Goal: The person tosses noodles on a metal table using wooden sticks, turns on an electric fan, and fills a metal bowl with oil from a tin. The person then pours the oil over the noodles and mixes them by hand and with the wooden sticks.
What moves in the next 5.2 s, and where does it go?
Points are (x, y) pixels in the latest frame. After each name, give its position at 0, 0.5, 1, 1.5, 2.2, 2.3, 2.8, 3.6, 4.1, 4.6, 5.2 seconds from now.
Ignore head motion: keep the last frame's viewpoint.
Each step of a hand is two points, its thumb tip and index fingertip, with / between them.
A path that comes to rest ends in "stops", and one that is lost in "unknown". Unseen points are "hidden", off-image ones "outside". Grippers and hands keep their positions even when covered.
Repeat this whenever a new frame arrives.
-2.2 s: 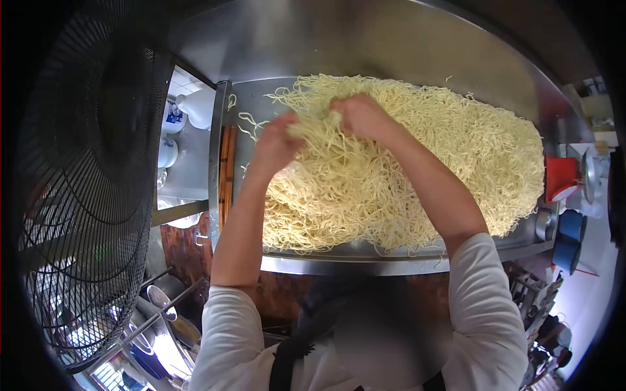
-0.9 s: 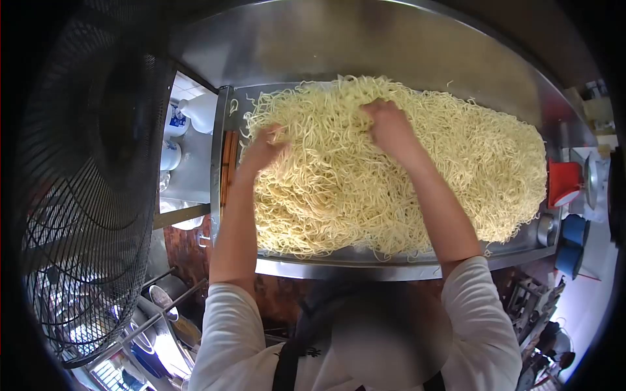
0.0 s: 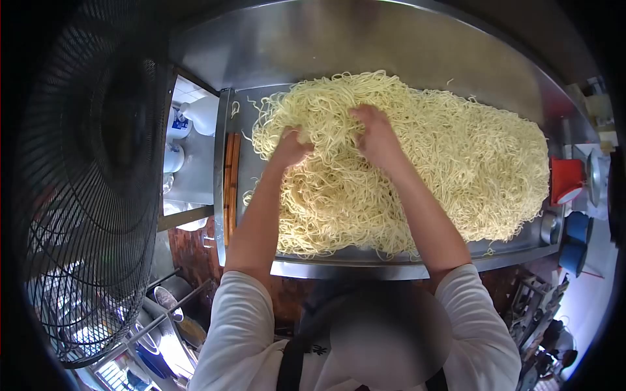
left hand: (306, 145)/(296, 125) (243, 113)/(242, 91) (283, 91)/(274, 73) (270, 124)/(283, 101) (289, 121)/(283, 102) (328, 165)/(323, 142) (246, 62)/(233, 24) (266, 126)/(239, 102) (241, 168)/(225, 149) (298, 214)/(286, 193) (334, 225)/(325, 201)
right hand: (359, 134)/(353, 106) (298, 101)/(298, 55) (319, 145)/(322, 120) (358, 171)/(354, 144) (357, 177)/(354, 164) (354, 154)/(352, 138) (311, 60)/(314, 19) (307, 113)/(330, 66) (359, 180)/(348, 156) (344, 201)/(330, 186) (371, 210)/(366, 193)

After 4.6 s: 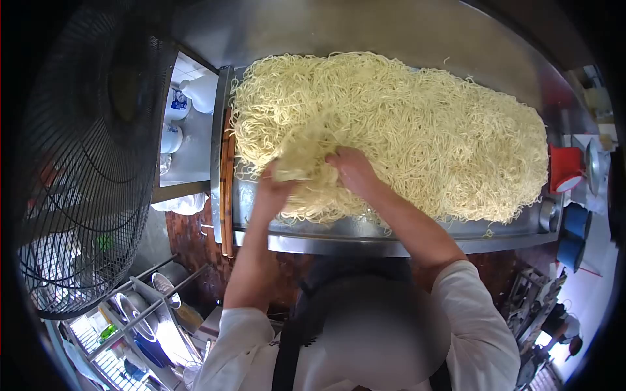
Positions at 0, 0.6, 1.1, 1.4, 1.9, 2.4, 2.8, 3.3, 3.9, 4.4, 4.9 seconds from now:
pile of yellow noodles: (381, 137) (383, 140) (390, 142) (408, 146) (416, 145) (388, 141) (391, 140) (411, 148) (411, 148) (418, 149) (427, 150)
long wooden stick: (224, 186) (224, 186) (224, 186) (224, 186) (224, 186) (224, 184) (212, 219) (382, 190) (337, 175) (388, 169) (368, 215)
long wooden stick: (230, 186) (230, 186) (230, 186) (230, 186) (230, 186) (230, 183) (218, 220) (405, 180) (525, 160) (475, 145) (530, 185)
left hand: (294, 182)/(283, 162) (330, 194)/(322, 170) (384, 209)/(385, 180) (400, 189)/(395, 158) (465, 228)/(470, 197) (241, 219)/(219, 207) (206, 272)/(195, 271) (398, 240)/(400, 240) (330, 276)/(317, 260) (397, 207)/(387, 196) (360, 278)/(348, 256)
right hand: (341, 172)/(326, 156) (368, 182)/(363, 165) (423, 210)/(424, 193) (463, 226)/(465, 211) (494, 225)/(496, 215) (486, 231)/(488, 220) (430, 242)/(427, 227) (399, 249)/(390, 242) (538, 221)/(543, 205) (491, 184)/(491, 173) (543, 232)/(544, 219)

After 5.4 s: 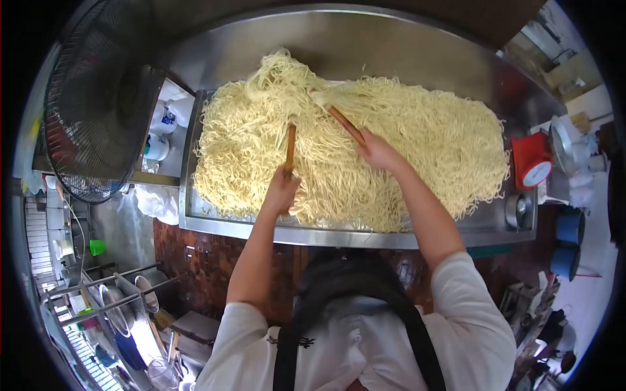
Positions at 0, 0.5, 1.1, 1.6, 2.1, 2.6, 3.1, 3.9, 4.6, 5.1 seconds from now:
pile of yellow noodles: (347, 149) (347, 143) (350, 150) (351, 147) (350, 149) (350, 145) (349, 144) (353, 144) (362, 137) (364, 150)
long wooden stick: (291, 154) (260, 167) (311, 171) (264, 179) (306, 166) (288, 147) (295, 197) (258, 214) (329, 245) (301, 291)
long wooden stick: (350, 129) (416, 144) (391, 159) (442, 182) (379, 171) (405, 165) (379, 198) (439, 224) (402, 245) (472, 265)
left hand: (302, 178)/(296, 171) (261, 201)/(256, 188) (314, 201)/(309, 191) (259, 218)/(253, 201) (307, 196)/(306, 181) (295, 181)/(290, 163) (282, 230)/(280, 215) (240, 268)/(234, 247) (333, 271)/(325, 256) (296, 328)/(289, 309)
right hand: (358, 147)/(361, 138) (428, 177)/(433, 168) (395, 190)/(401, 183) (452, 220)/(458, 208) (379, 197)/(387, 190) (402, 203)/(409, 192) (390, 228)/(395, 218) (449, 271)/(456, 255) (406, 266)/(408, 257) (490, 303)/(492, 289)

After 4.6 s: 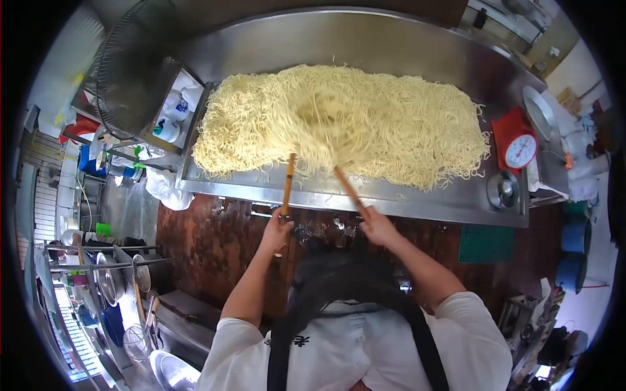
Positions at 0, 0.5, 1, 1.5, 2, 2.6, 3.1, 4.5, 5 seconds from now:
pile of yellow noodles: (340, 123) (321, 130) (330, 130) (402, 97) (343, 133) stops
long wooden stick: (287, 194) (249, 219) (305, 168) (335, 130) (305, 84) (395, 129) (364, 145) (233, 182) (235, 170)
long wooden stick: (353, 195) (423, 207) (403, 193) (482, 133) (495, 86) (492, 90) (471, 111) (400, 178) (349, 173)
left hand: (290, 222)/(284, 208) (240, 259)/(239, 242) (289, 194)/(293, 184) (300, 184)/(300, 156) (279, 145)/(269, 113) (366, 181)/(361, 154) (339, 195)/(340, 166) (210, 243)/(203, 222) (230, 236)/(217, 219)
right hand: (362, 222)/(364, 213) (454, 257)/(455, 241) (432, 235)/(428, 218) (533, 161)/(520, 143) (551, 113)/(539, 95) (538, 105)/(533, 93) (518, 126)/(521, 121) (460, 191)/(453, 179) (412, 213)/(407, 201)

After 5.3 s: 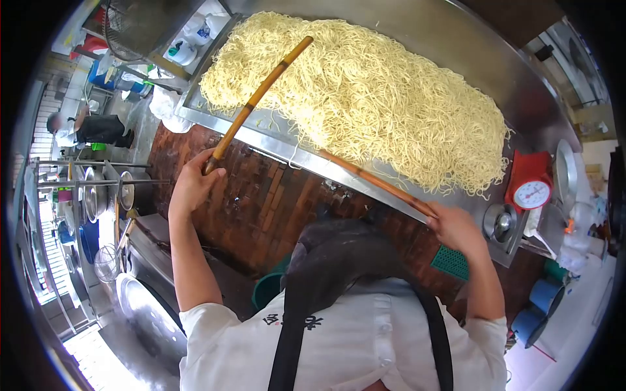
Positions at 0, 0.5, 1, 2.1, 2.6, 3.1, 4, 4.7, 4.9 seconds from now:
pile of yellow noodles: (360, 100) (360, 100) (370, 99) (372, 100) (374, 97) (375, 102) (372, 97) (380, 104) (384, 108)
long wooden stick: (250, 106) (261, 94) (384, 126) (384, 153) (410, 171) (301, 147) (331, 131) (451, 127) (441, 144)
long wooden stick: (381, 184) (422, 158) (450, 129) (438, 168) (462, 194) (488, 235) (453, 187) (486, 156) (492, 186)
left hand: (222, 170)/(215, 149) (235, 175)/(231, 163) (376, 148)/(370, 138) (371, 176)/(367, 163) (406, 197)/(405, 176) (252, 194)/(258, 173) (290, 168)/(297, 144) (443, 144)/(440, 129) (431, 170)/(429, 152)
right hand: (428, 221)/(428, 207) (464, 207)/(466, 195) (451, 144)/(454, 145) (435, 200)/(439, 190) (451, 224)/(458, 214) (485, 302)/(495, 291) (449, 235)/(459, 217) (483, 171)/(484, 166) (486, 207)/(489, 201)

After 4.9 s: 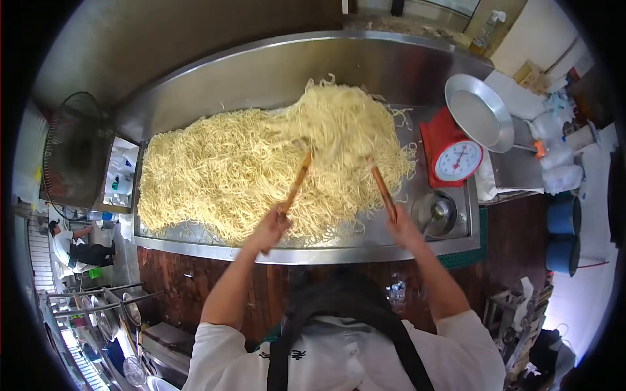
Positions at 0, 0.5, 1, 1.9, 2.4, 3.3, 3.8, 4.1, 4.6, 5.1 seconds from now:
pile of yellow noodles: (279, 168) (288, 170) (279, 170) (276, 173) (265, 178) (263, 183) (261, 185) (247, 193) (255, 183) (237, 194)
long wooden stick: (292, 194) (242, 217) (304, 189) (260, 226) (291, 217) (294, 239) (312, 259) (244, 262) (259, 226) (246, 224)
long wooden stick: (384, 194) (427, 206) (375, 168) (387, 223) (338, 216) (380, 224) (403, 248) (431, 263) (323, 210) (286, 204)
left hand: (291, 225)/(286, 207) (228, 265)/(226, 247) (306, 208)/(304, 192) (236, 272)/(237, 254) (299, 239)/(294, 229) (284, 267)/(286, 245) (300, 282)/(305, 264) (220, 291)/(225, 275) (258, 251)/(254, 235) (255, 247)/(250, 228)
right hand: (385, 220)/(390, 210) (453, 255)/(455, 236) (375, 205)/(380, 199) (413, 277)/(414, 263) (337, 239)/(344, 234) (375, 255)/(383, 250) (393, 279)/(400, 275) (440, 315)/(451, 304) (334, 234)/(338, 226) (294, 247)/(301, 238)

